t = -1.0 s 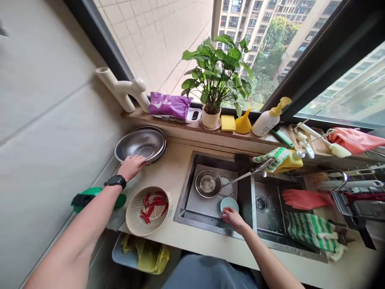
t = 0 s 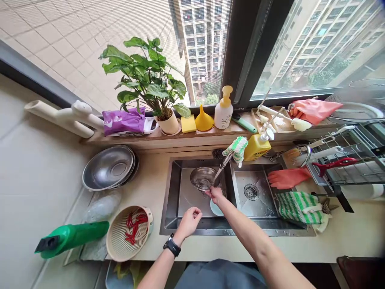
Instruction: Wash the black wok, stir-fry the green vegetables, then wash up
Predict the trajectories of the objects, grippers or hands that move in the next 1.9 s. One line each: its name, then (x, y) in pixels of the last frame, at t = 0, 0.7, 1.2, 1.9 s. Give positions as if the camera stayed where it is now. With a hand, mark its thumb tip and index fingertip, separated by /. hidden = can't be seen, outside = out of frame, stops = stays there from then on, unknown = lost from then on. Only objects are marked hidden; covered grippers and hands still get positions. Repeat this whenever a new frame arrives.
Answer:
small steel bowl: (203, 178) (196, 185) (189, 193) (189, 203)
left hand: (201, 212)/(201, 215) (201, 220)/(200, 223) (195, 205)/(190, 205) (184, 216)/(180, 213)

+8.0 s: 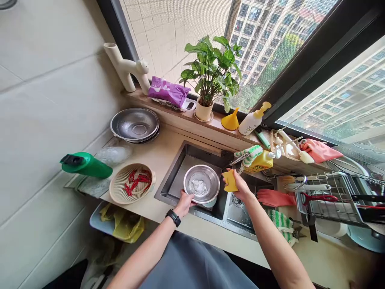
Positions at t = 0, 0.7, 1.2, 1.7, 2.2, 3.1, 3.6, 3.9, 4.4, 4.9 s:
small steel bowl: (201, 184) (201, 185) (201, 186) (197, 181) (193, 182) (198, 183) (201, 178) stops
yellow and green sponge: (229, 181) (204, 186) (203, 194) (189, 189) (204, 180) (202, 190) (196, 185) (193, 181) (187, 176) (188, 169)
right hand: (232, 168)/(227, 170) (200, 187)/(204, 180) (200, 187)/(203, 189) (191, 190)/(190, 190) (204, 183)/(203, 178) (203, 187)/(201, 187) unknown

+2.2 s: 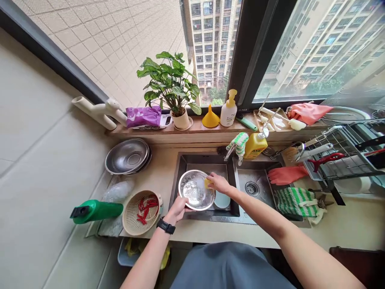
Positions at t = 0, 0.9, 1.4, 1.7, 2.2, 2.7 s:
small steel bowl: (197, 190) (201, 189) (202, 184) (204, 184) stops
yellow and green sponge: (208, 183) (209, 194) (202, 191) (196, 189) (188, 187) (186, 180)
left hand: (192, 203)/(190, 190) (198, 202)/(197, 192) (196, 200)/(197, 193) (197, 199)/(198, 188) (202, 199)/(203, 190) (198, 198)/(195, 184)
right hand: (208, 187)/(206, 182) (209, 191)/(208, 192) unknown

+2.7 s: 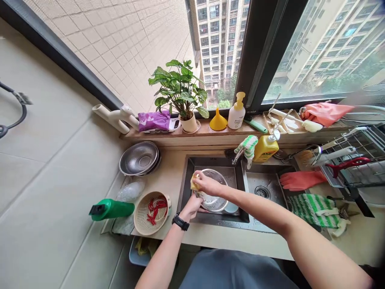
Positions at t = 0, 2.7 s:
left hand: (206, 202)/(202, 187) (206, 189)/(206, 187)
right hand: (197, 189)/(192, 184) (202, 182)/(200, 181)

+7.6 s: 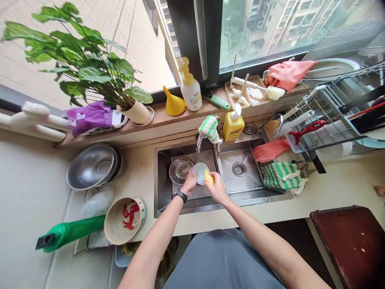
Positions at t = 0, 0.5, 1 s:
small pale blue bowl: (200, 173) (197, 187) (192, 188)
yellow and green sponge: (208, 177) (197, 180) hidden
left hand: (200, 173)/(197, 168) (196, 178)/(196, 174) (196, 183)/(192, 174)
right hand: (204, 180)/(207, 176) (200, 186)/(197, 187) (195, 193)/(198, 196)

